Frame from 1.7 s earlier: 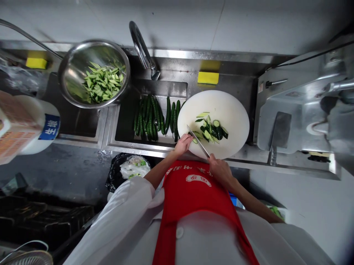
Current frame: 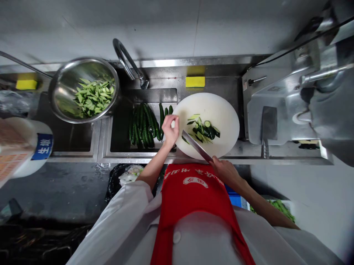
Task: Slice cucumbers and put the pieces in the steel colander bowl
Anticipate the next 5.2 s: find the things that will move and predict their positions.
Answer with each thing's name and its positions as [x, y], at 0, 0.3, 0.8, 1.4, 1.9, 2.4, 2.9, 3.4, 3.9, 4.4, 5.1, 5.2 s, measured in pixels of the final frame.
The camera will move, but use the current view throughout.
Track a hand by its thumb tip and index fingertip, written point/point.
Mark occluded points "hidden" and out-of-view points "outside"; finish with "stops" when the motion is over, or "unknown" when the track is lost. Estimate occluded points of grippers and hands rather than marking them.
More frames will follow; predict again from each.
steel cleaver with black handle: [200, 149] [194, 154] [199, 147] [200, 147] [197, 146] [192, 142] [193, 143] [191, 142] [189, 140] [188, 140] [190, 136] [192, 139]
cucumber piece: hidden [211, 126] [208, 118] [190, 142] [190, 142] [189, 142] [189, 142] [188, 143] [188, 142] [187, 143] [188, 143] hidden
left hand: [180, 121]/[181, 118] [209, 128]/[214, 127] [210, 123]/[206, 119] [191, 143]/[190, 142] [191, 144]/[193, 143] [189, 144]/[192, 143] [188, 146]/[191, 144] [188, 146]/[191, 145] [187, 146]/[190, 145] [186, 147]/[189, 146] [186, 144]/[189, 142] [190, 134]/[193, 130]
right hand: [211, 163]/[213, 163] [205, 162]/[206, 162] [209, 160]/[211, 160] [209, 161]/[210, 160] [207, 165]/[206, 162] [203, 161]/[202, 157] [199, 159]/[200, 157] [198, 158]/[199, 158] [197, 157]/[199, 156] [195, 155]/[198, 155] [198, 149]/[200, 149] [199, 152]/[202, 151]

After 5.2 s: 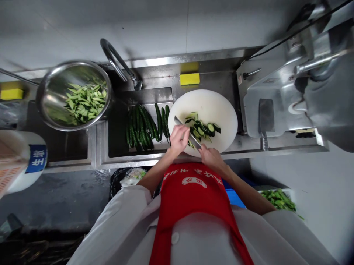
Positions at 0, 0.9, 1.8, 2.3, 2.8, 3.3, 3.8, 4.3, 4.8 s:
steel cleaver with black handle: [191, 138] [196, 147] [197, 141] [197, 143] [195, 140] [192, 139] stops
cucumber piece: hidden [214, 125] [190, 141] stops
left hand: [189, 133]/[192, 128] [211, 126]/[216, 123] [191, 143]/[187, 143] [191, 143]/[193, 142] [191, 143]/[193, 141] [189, 144]/[191, 143] stops
right hand: [200, 150]/[202, 149] [206, 156]/[206, 155] [208, 156]/[206, 152] [210, 159]/[206, 152] [205, 157]/[203, 153] stops

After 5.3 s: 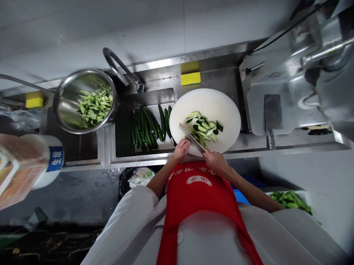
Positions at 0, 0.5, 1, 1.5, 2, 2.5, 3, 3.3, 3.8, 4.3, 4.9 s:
steel cleaver with black handle: [194, 141] [188, 139] [191, 152] [198, 146] [197, 137] [195, 142] [194, 142] [194, 142] [193, 142] stops
cucumber piece: hidden hidden [215, 123] [215, 118] [188, 138] stops
left hand: [189, 145]/[192, 143] [189, 146]/[191, 144] [221, 121]/[216, 120] [219, 122]/[213, 122] [188, 137]/[187, 145] [190, 141]/[192, 140] [188, 142]/[191, 141] [188, 142]/[191, 141] [187, 144]/[190, 141] stops

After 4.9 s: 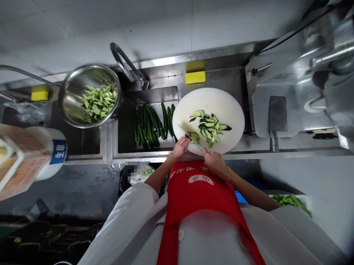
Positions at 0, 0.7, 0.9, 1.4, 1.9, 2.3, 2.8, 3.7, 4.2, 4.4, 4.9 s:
steel cleaver with black handle: [193, 141] [194, 142] [194, 141] [194, 140] [197, 150] [206, 139] [200, 142] [198, 144] [197, 143] [196, 142] [202, 141]
cucumber piece: [226, 127] [226, 127] [226, 127] [226, 127] [228, 128] [185, 130] [196, 145] [195, 144] [195, 144] [194, 143] [190, 139]
left hand: [188, 144]/[192, 141] [188, 143]/[191, 141] [188, 144]/[191, 141] [186, 143]/[189, 141] [232, 125]/[233, 125] [191, 129]/[186, 125] [198, 150]/[197, 145] [197, 148]/[199, 145] [195, 148]/[198, 146] [196, 148]/[198, 146] [194, 143]/[194, 141]
right hand: [207, 157]/[205, 153] [206, 156]/[206, 153] [205, 156]/[205, 154] [206, 154]/[208, 154] [206, 157]/[207, 156] [216, 153]/[216, 153] [212, 156]/[211, 152] [208, 161]/[210, 156] [209, 159]/[208, 156] [207, 155]/[208, 154] [212, 155]/[214, 155]

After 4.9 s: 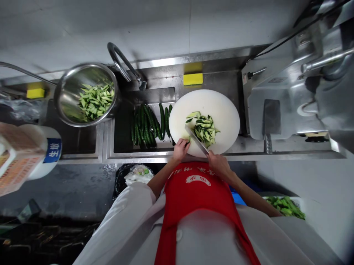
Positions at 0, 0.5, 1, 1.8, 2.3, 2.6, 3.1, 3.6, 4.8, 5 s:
steel cleaver with black handle: [198, 141] [196, 145] [194, 141] [194, 143] [194, 144] [194, 144] [194, 144] [194, 144] [234, 137] [239, 137]
left hand: [190, 143]/[190, 141] [188, 146]/[192, 144] [188, 146]/[192, 143] [188, 147]/[192, 144] [188, 147]/[191, 144] [189, 147]/[191, 145] [189, 147]/[191, 145] [189, 147]/[191, 145] [196, 133]/[190, 119] [206, 147]/[199, 129]
right hand: [208, 156]/[209, 156] [207, 160]/[206, 158] [204, 160]/[204, 158] [206, 161]/[206, 160] [206, 160]/[207, 160] [205, 160]/[208, 161] [206, 161]/[207, 161] [204, 160]/[206, 160] [254, 158]/[257, 156] [244, 154]/[248, 159]

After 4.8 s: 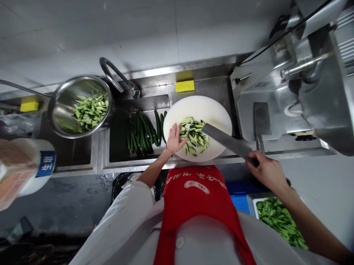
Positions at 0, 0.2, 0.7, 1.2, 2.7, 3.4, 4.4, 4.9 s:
steel cleaver with black handle: [226, 140] [231, 140] [208, 135] [214, 129] [77, 118] [213, 154] [185, 132] [83, 120]
large bunch of cucumber slices: [194, 135] [196, 134] [200, 130] [210, 128] [95, 118] [89, 112] stops
small bunch of cucumber slices: hidden hidden hidden [188, 127] [188, 127] [189, 129] [185, 124] [67, 106]
left hand: [189, 139]/[182, 125] [199, 151]/[192, 134] [214, 138]/[207, 126] [224, 136]/[220, 125] [73, 113]/[76, 109] [186, 150]/[189, 129] [190, 129]/[187, 119] [61, 102]/[60, 99]
right hand: [245, 160]/[248, 157] [236, 156]/[240, 161] [210, 149]/[209, 150] [217, 151]/[215, 151] [84, 128]/[93, 126] [208, 167]/[212, 175] [184, 148]/[185, 149] [98, 131]/[101, 132]

